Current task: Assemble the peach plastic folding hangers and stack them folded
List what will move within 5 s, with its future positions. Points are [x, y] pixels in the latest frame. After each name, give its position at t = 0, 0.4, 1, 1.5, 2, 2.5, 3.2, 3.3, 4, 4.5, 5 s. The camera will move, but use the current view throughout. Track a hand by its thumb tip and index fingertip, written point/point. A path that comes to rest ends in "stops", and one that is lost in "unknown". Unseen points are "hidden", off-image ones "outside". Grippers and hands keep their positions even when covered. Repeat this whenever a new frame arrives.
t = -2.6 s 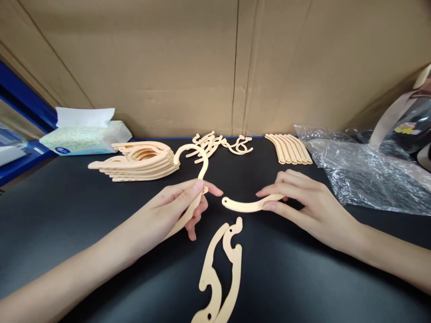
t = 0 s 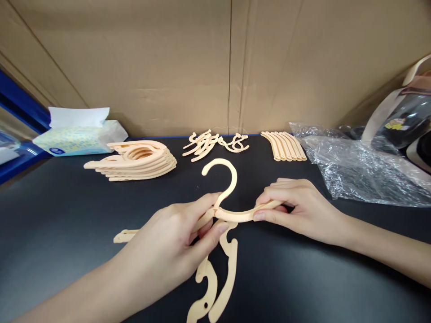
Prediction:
peach hanger arm with hook: [202, 221] [208, 212] [257, 215] [258, 208] [260, 209] [260, 209] [253, 209] [253, 209] [251, 209] [252, 207] [252, 211]
curved peach hanger arm: [246, 215] [245, 187] [266, 159] [263, 164] [255, 175] [252, 179] [251, 178] [251, 178] [252, 179] [256, 178] [259, 172]
notched peach hanger end piece: [232, 267] [232, 267] [232, 267] [232, 267] [232, 267] [232, 267] [235, 264] [235, 266] [243, 235] [200, 196] [213, 207]
left hand: [227, 218]/[222, 226] [226, 215]/[223, 218] [225, 222]/[228, 213] [215, 205]/[232, 199] [224, 214]/[230, 213] [222, 212]/[237, 203] [252, 302]/[234, 239] [247, 296]/[236, 240] [205, 253]/[242, 236] [207, 199]/[206, 194] [209, 213]/[201, 230]
right hand: [252, 214]/[259, 215] [261, 225]/[250, 209] [270, 178]/[278, 189] [266, 180]/[267, 170] [264, 182]/[256, 176] [266, 182]/[253, 178] [259, 213]/[248, 203] [257, 215]/[245, 202] [257, 213]/[245, 206] [259, 210]/[249, 210] [260, 213]/[253, 213]

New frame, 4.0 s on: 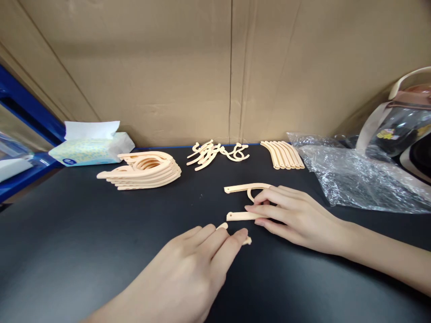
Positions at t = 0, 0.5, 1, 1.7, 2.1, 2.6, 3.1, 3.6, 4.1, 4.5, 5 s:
peach hanger arm with hook: [253, 215] [255, 214] [254, 217] [251, 218] [249, 221] [248, 223] [248, 227] [248, 228] [249, 230] [248, 230] [251, 218]
curved peach hanger arm: [253, 187] [257, 186] [260, 181] [259, 179] [258, 180] [256, 182] [255, 188] [254, 191] [252, 191] [252, 189] [259, 172]
notched peach hanger end piece: [246, 240] [205, 204] [218, 214] [218, 225] [222, 227] [226, 227] [228, 229] [228, 232] [227, 235] [226, 239] [211, 228]
left hand: [212, 258]/[246, 242] [212, 206]/[210, 201] [215, 220]/[207, 236] [234, 224]/[213, 236] [234, 225]/[215, 235] [229, 226]/[212, 236] [230, 228]/[212, 237] [231, 233]/[212, 240] [231, 236]/[212, 242] [231, 237]/[213, 245] [222, 225]/[206, 234]
right hand: [259, 219]/[247, 213] [261, 217]/[252, 217] [262, 219]/[255, 219] [259, 222]/[255, 224] [260, 224]/[258, 227] [259, 226]/[257, 229] [257, 226]/[261, 233] [256, 228]/[258, 232] [256, 229]/[258, 234] [256, 230]/[257, 233] [266, 210]/[263, 209]

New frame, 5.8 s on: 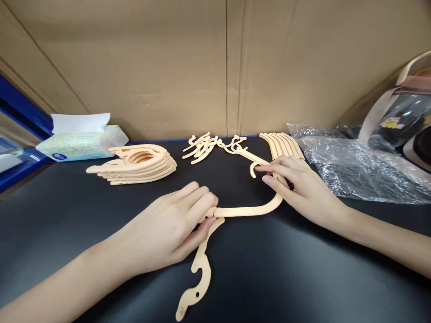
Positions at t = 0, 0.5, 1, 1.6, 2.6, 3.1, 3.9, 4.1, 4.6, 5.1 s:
peach hanger arm with hook: [255, 211] [254, 208] [253, 206] [238, 208] [239, 208] [240, 213] [235, 209] stops
curved peach hanger arm: [259, 161] [266, 156] [268, 156] [268, 160] [254, 175] [247, 184] stops
notched peach hanger end piece: [209, 213] [196, 186] [212, 174] [223, 187] [223, 190] [226, 191] stops
notched peach hanger end piece: [200, 262] [200, 262] [200, 262] [200, 262] [200, 262] [200, 262] [201, 266] [190, 270] [239, 284] [246, 248]
left hand: [214, 215]/[211, 219] [210, 208]/[216, 209] [202, 208]/[217, 206] [216, 216]/[216, 203] [209, 198]/[221, 189] [215, 208]/[227, 192] [201, 230]/[193, 243] [194, 234]/[190, 243] [257, 257]/[245, 275] [228, 231]/[245, 204]
right hand: [265, 178]/[255, 171] [265, 175]/[257, 164] [265, 175]/[258, 163] [261, 180]/[254, 168] [258, 197]/[255, 196] [258, 202]/[255, 210] [258, 201]/[251, 196] [261, 207]/[253, 204] [262, 253]/[236, 244] [275, 225]/[259, 223]

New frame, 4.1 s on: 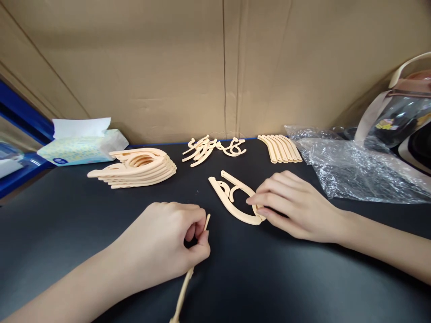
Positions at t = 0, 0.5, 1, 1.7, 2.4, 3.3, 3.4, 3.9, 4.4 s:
peach hanger arm with hook: [234, 211] [234, 211] [234, 211] [195, 209] [193, 187] [175, 197] stops
curved peach hanger arm: [244, 188] [244, 188] [244, 188] [218, 221] [197, 235] [225, 231] [225, 231] [211, 232] [215, 229]
notched peach hanger end piece: [226, 192] [226, 192] [226, 192] [212, 194] [200, 192] [201, 190] [201, 190] [202, 188] [192, 185]
notched peach hanger end piece: [190, 273] [238, 285] [244, 250] [249, 249] [244, 195] [246, 217] [242, 223] [257, 206] [252, 211]
left hand: [193, 236]/[189, 245] [255, 258]/[244, 276] [227, 233]/[243, 206] [204, 201]/[208, 203] [188, 194]/[202, 188] [225, 219]/[227, 218] [227, 223]/[229, 223] [228, 240]/[224, 225] [223, 230]/[222, 230]
right hand: [259, 209]/[251, 205] [259, 254]/[234, 246] [272, 226]/[257, 224] [259, 216]/[251, 219] [265, 191]/[255, 194] [249, 223]/[237, 211] [249, 231]/[236, 219] [262, 208]/[260, 216] [260, 214]/[244, 214]

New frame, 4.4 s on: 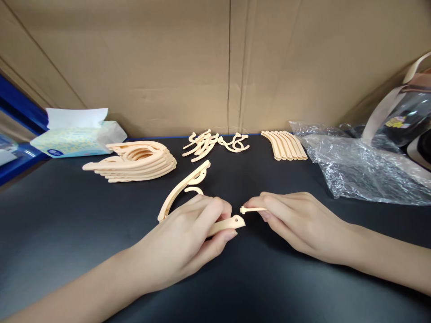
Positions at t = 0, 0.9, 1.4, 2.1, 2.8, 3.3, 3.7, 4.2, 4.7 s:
peach hanger arm with hook: [176, 191] [179, 206] [204, 225] [199, 237] [180, 201] [184, 200] [185, 201] [188, 202] [190, 202]
curved peach hanger arm: [218, 227] [191, 236] [217, 288] [213, 286] [218, 224] [223, 223] [231, 223] [233, 227] [235, 231]
notched peach hanger end piece: [194, 180] [191, 189] [197, 184] [216, 207] hidden hidden hidden hidden hidden
notched peach hanger end piece: [257, 209] [258, 204] [260, 207] [262, 202] [262, 206] [260, 208] [261, 215] [262, 223] [265, 231]
left hand: [227, 228]/[225, 228] [255, 307]/[259, 316] [216, 222]/[205, 167] [205, 288]/[240, 227] [224, 228]/[230, 225] [229, 225]/[230, 225] [230, 228]/[225, 234] [229, 232]/[226, 238] [231, 237]/[226, 244]
right hand: [266, 213]/[248, 212] [261, 208]/[247, 208] [264, 209]/[247, 209] [266, 204]/[252, 207] [259, 209]/[249, 204] [260, 213]/[250, 214] [261, 221]/[248, 217] [264, 235]/[251, 216] [263, 241]/[250, 213]

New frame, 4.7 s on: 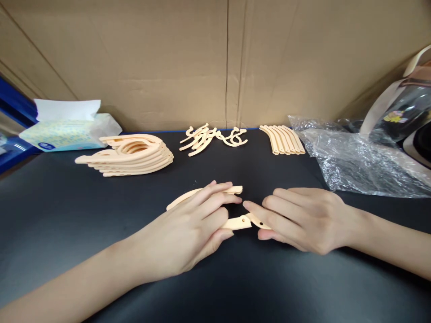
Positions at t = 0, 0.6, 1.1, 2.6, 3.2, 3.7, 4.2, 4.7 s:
peach hanger arm with hook: [186, 195] [207, 181] [202, 170] [196, 180] [196, 189] [196, 198] [206, 192] [222, 211]
curved peach hanger arm: [230, 223] [217, 228] [218, 229] [227, 226] [231, 237] [230, 219] [237, 208] [241, 187]
notched peach hanger end piece: hidden [228, 182] [213, 168] [210, 168] [212, 166] [213, 165] [220, 177] [214, 187]
notched peach hanger end piece: [261, 223] [262, 230] [270, 222] [265, 199] [233, 226] [216, 195] [240, 186] [229, 179]
left hand: [226, 229]/[222, 236] [226, 232]/[217, 228] [210, 213]/[211, 205] [211, 223]/[220, 194] unknown
right hand: [259, 233]/[246, 206] [255, 243]/[252, 215] [265, 227]/[257, 219] [276, 183]/[264, 191] [262, 274]/[245, 238] [266, 215]/[241, 215] [259, 196]/[249, 193] [252, 222]/[241, 196]

